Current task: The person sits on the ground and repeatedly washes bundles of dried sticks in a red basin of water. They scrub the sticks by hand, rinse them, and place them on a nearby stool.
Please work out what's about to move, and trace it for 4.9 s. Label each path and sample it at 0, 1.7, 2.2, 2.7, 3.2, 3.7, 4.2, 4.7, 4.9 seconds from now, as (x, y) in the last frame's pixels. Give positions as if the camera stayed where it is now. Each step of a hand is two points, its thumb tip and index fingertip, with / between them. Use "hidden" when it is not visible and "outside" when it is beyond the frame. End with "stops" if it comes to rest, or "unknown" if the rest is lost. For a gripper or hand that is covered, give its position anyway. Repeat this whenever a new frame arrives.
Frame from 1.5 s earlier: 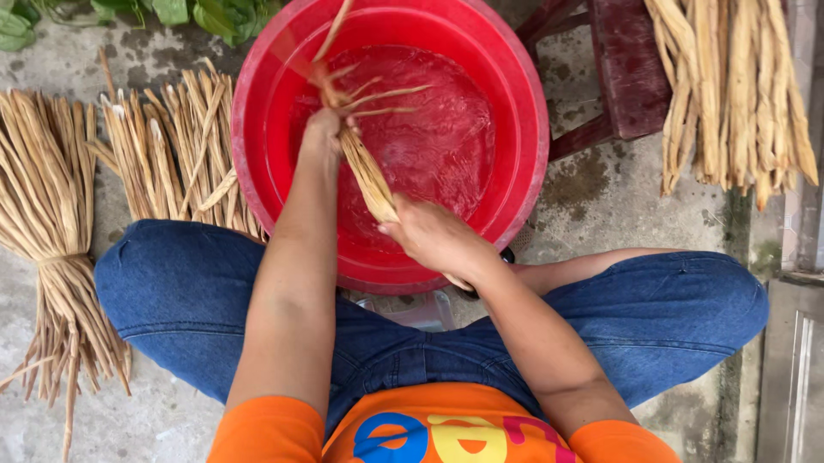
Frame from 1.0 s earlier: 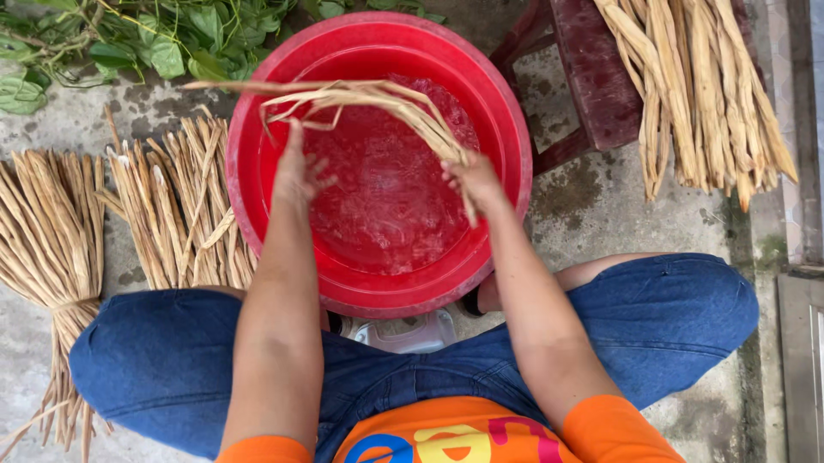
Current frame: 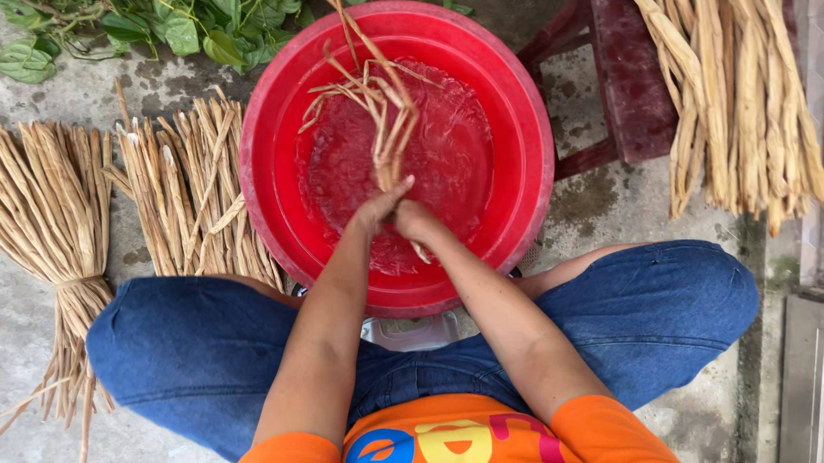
bunch of dried sticks: (390, 148) (753, 88) hidden hidden hidden hidden hidden hidden hidden
bunch of dried sticks: hidden hidden hidden hidden (204, 227) (179, 244) (20, 240) (286, 142) (370, 162)
left hand: (410, 175)/(403, 185) outside (66, 98)/(63, 82) (227, 236)/(173, 212) (250, 257)/(195, 231) (180, 273)/(171, 260) (46, 299)/(34, 265) (298, 164)/(307, 142) (389, 145)/(404, 85)
right hand: (384, 212)/(383, 205) (740, 138)/(788, 117) (712, 134)/(801, 73) (672, 76)/(697, 33) (651, 68)/(662, 34) (648, 82)/(654, 50) (650, 87)/(651, 52) (624, 123)/(624, 88) (587, 142)/(581, 107)

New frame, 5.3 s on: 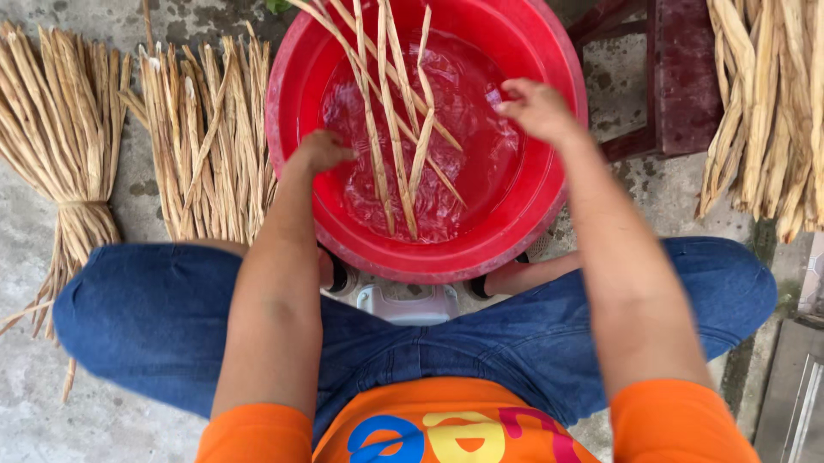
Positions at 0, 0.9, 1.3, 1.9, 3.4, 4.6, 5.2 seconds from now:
bunch of dried sticks: (393, 109) (401, 119) (395, 112) (420, 116) (420, 135) (404, 90) (421, 103)
left hand: (372, 150)/(351, 135) (423, 151)/(408, 171) (421, 122)/(416, 124) (407, 135)/(395, 153) (429, 184)/(419, 183) (397, 84)/(434, 94) (413, 96)/(436, 99)
right hand: (494, 107)/(501, 81) (406, 171)/(407, 179) (410, 138)/(410, 135) (435, 150)/(430, 158) (429, 131)/(441, 133) (389, 102)/(398, 83) (413, 95)/(426, 72)

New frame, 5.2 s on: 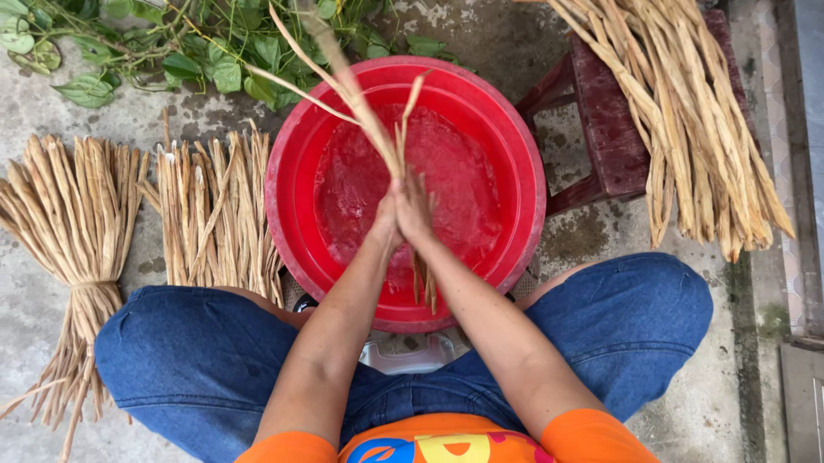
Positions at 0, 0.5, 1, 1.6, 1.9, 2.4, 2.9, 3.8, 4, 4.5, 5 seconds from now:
bunch of dried sticks: (399, 174) (446, 170) (410, 167) (421, 167) (433, 167) (463, 167) (434, 174) (402, 117) (441, 136) (453, 152) (433, 129)
left hand: (392, 169)/(413, 170) (435, 169)/(451, 193) (402, 145)/(431, 150) (408, 155)/(435, 157) (423, 156)/(446, 182) (465, 180)/(464, 165) (444, 179)/(446, 191) (420, 112)/(432, 135) (450, 145)/(455, 162) (453, 168)/(455, 174) (437, 161)/(448, 152)
right hand: (389, 168)/(401, 149) (430, 138)/(428, 129) (390, 164)/(392, 154) (398, 163)/(413, 140) (420, 141)/(440, 106) (498, 99)/(482, 122) (623, 75)/(591, 79) (515, 64)/(506, 39) (437, 98)/(428, 94) (470, 73)/(454, 73) (637, 22)/(558, 8)

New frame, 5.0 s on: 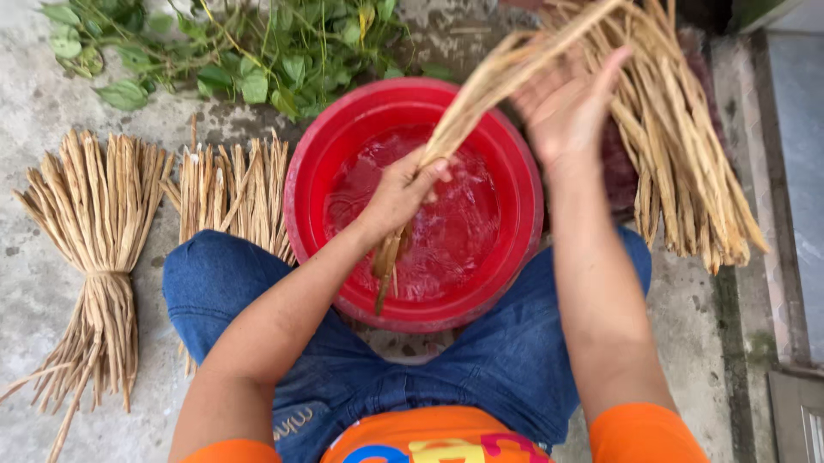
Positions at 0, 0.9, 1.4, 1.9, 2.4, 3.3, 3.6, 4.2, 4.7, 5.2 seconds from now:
bunch of dried sticks: (444, 139) (447, 136) (371, 107) (356, 105) (436, 127) (478, 179) (425, 162) (415, 169) (457, 192) (452, 195)
left hand: (446, 166)/(455, 160) (430, 144)/(416, 107) (403, 112)/(399, 95) (398, 110)/(388, 85) (447, 172)/(446, 184) (437, 225)/(436, 218) (416, 193)/(417, 208) (417, 206)/(414, 229) (425, 232)/(427, 229) (427, 248)/(420, 247)
right hand: (621, 57)/(556, 44) (432, 123)/(421, 129) (476, 137)/(445, 138) (452, 163)/(409, 170) (436, 146)/(429, 128) (541, 109)/(508, 110) (420, 154)/(411, 145) (412, 162)/(398, 162) (512, 126)/(482, 127) (446, 144)/(433, 149)

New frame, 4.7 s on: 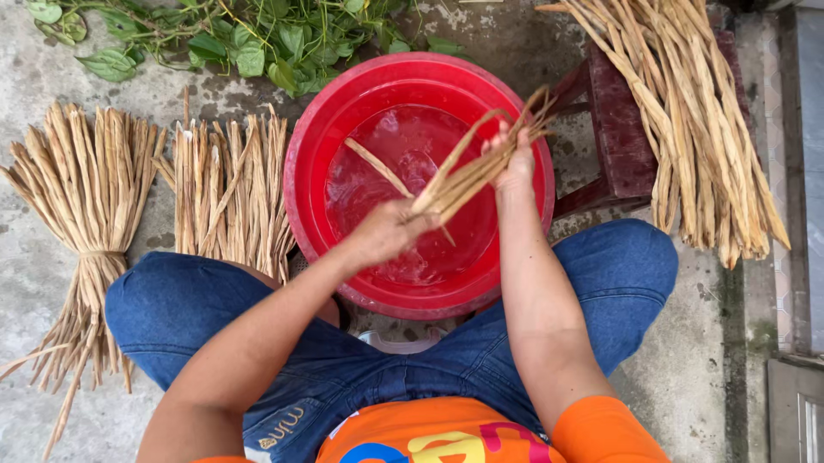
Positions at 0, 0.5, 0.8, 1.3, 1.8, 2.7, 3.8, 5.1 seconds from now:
bunch of dried sticks: (466, 177) (460, 180) (346, 129) (391, 133) (416, 135) (458, 149) (469, 158) (435, 143)
single short dried stick: (397, 183) (397, 183) (397, 183) (421, 183) (428, 149) hidden hidden hidden
left hand: (432, 220)/(434, 216) (434, 235)/(425, 233) (366, 161)/(361, 167) (385, 183)/(381, 167) (410, 174)/(412, 161) (457, 210)/(454, 189) (441, 231)/(443, 213) (429, 191)/(426, 216)
right hand: (526, 107)/(494, 109) (456, 125)/(441, 130) (432, 153)/(434, 151) (418, 210)/(417, 197) (461, 145)/(450, 140) (446, 134)/(435, 136) (527, 109)/(476, 102) (420, 150)/(412, 136)

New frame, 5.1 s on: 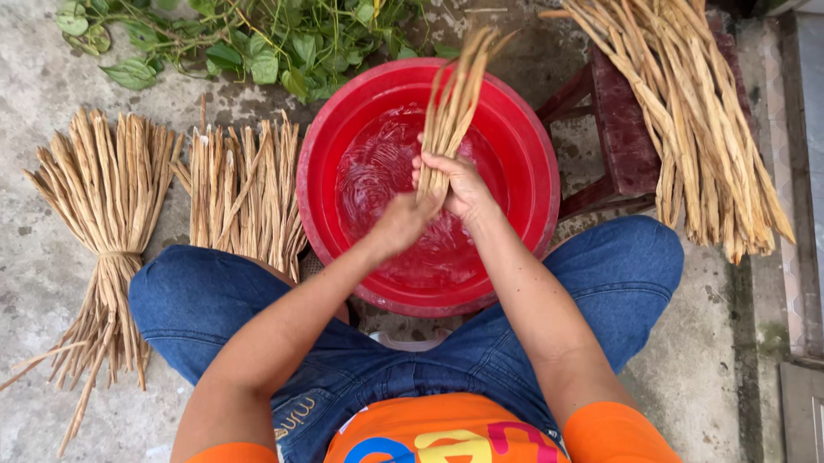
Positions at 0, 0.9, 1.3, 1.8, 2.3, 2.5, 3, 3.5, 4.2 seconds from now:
bunch of dried sticks: (443, 141) (468, 135) (488, 147) (481, 137) (473, 134) (445, 131) (451, 142) (407, 129) (435, 130)
left hand: (438, 188)/(434, 213) (465, 195)/(458, 156) (462, 189)/(454, 186) (452, 180)/(455, 174) (435, 177)/(435, 174) (437, 164)/(440, 154) (451, 170)/(457, 164) (392, 90)/(406, 74) (411, 115)/(444, 116)
right hand: (429, 148)/(421, 135) (467, 107)/(458, 106) (547, 63)/(524, 60) (531, 68)/(520, 56) (629, 38)/(582, 25) (474, 101)/(451, 86) (437, 142)/(429, 96) (398, 169)/(401, 147) (437, 127)/(441, 104)

